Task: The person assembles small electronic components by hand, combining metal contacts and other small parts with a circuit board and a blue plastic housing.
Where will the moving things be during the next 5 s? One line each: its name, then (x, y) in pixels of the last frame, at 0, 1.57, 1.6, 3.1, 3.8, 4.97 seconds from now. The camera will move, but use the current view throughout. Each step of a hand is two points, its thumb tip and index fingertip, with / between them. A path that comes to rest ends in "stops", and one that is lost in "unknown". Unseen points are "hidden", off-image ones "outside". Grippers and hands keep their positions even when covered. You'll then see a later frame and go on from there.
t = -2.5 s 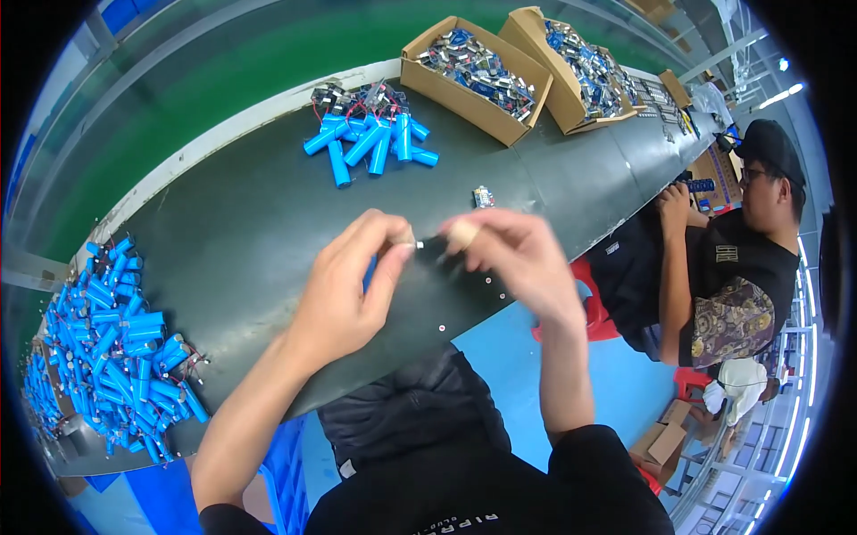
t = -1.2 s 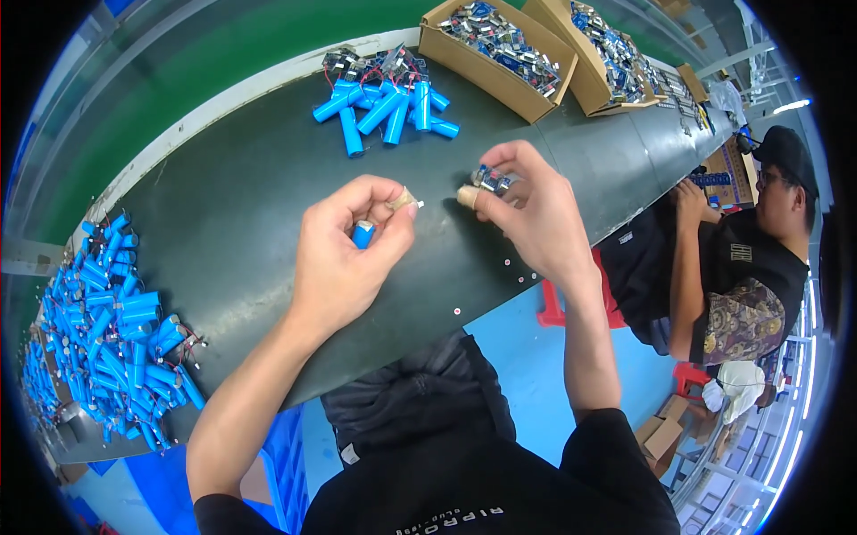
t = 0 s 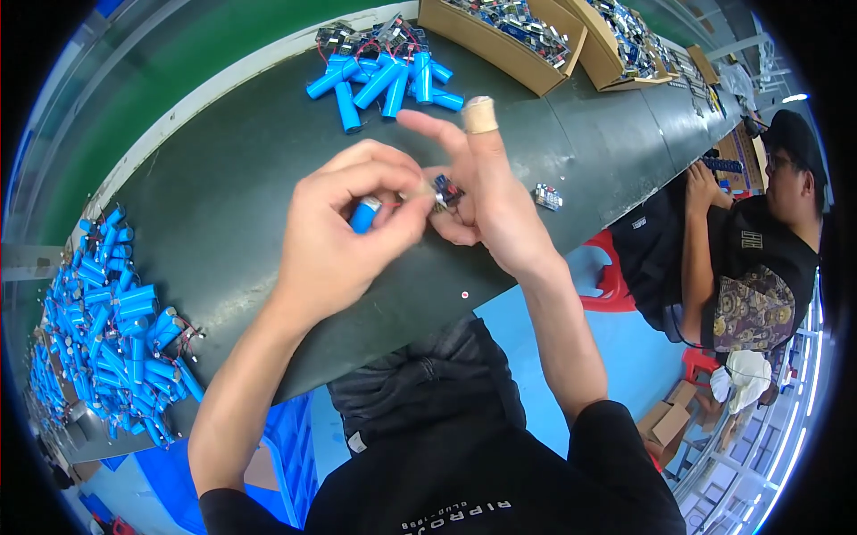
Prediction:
blue cylindrical battery with wire lead: (364, 214) (347, 239) (347, 240) (344, 198) (353, 218) (351, 224)
small circuit board: (446, 194) (405, 156) (404, 156) (406, 157) (410, 164) (406, 169)
left hand: (422, 205)/(423, 194) (385, 163)/(395, 166) (384, 162)/(394, 165) (396, 163)/(398, 164) (397, 182)/(391, 167) (391, 187)/(381, 164)
right hand: (475, 107)/(406, 137) (411, 181)/(407, 126) (411, 181)/(405, 127) (411, 183)/(403, 140) (420, 189)/(410, 148) (417, 195)/(404, 150)

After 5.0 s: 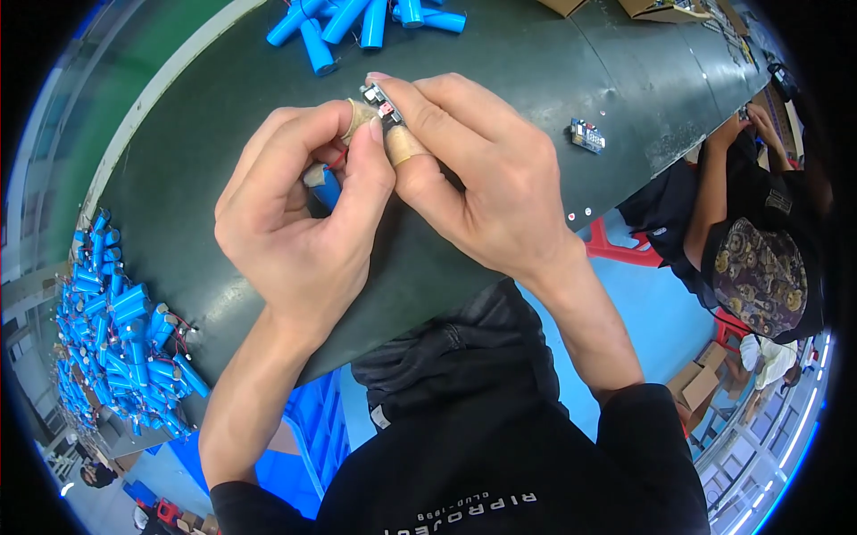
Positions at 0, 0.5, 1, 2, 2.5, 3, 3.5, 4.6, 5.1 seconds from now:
blue cylindrical battery with wire lead: (324, 187) (323, 188) (324, 188) (328, 189) (327, 195) (323, 191) (331, 181) (345, 181) (344, 185)
small circuit board: (383, 106) (381, 111) (379, 114) (380, 113) (375, 118) (371, 115) (381, 114) (399, 113) (401, 117)
right hand: (410, 140)/(382, 83) (408, 148)/(380, 90) (398, 156)/(384, 99) (400, 148)/(379, 92) (398, 149)/(378, 94) (396, 153)/(373, 97) (407, 143)/(385, 87) (441, 139)/(402, 82) (434, 142)/(400, 87)

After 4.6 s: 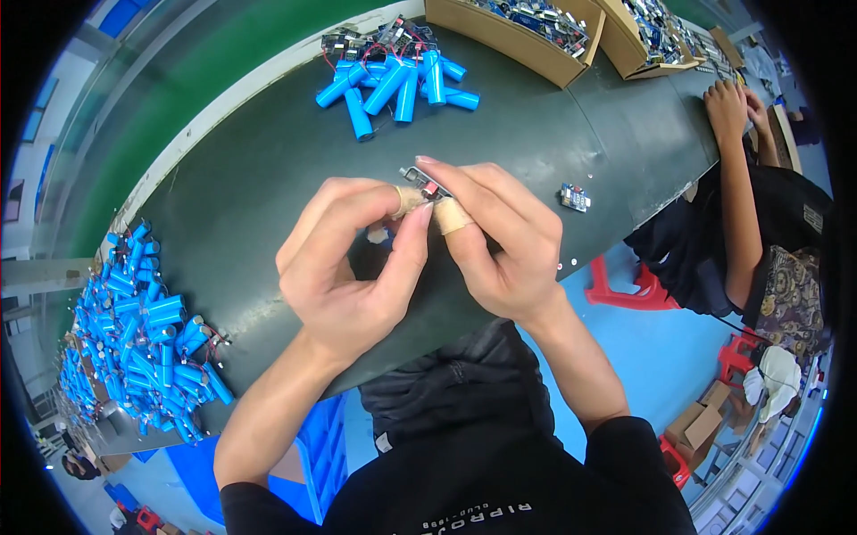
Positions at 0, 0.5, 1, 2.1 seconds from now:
right hand: (454, 206)/(428, 161) (449, 208)/(427, 166) (446, 207)/(425, 168) (435, 214)/(422, 173)

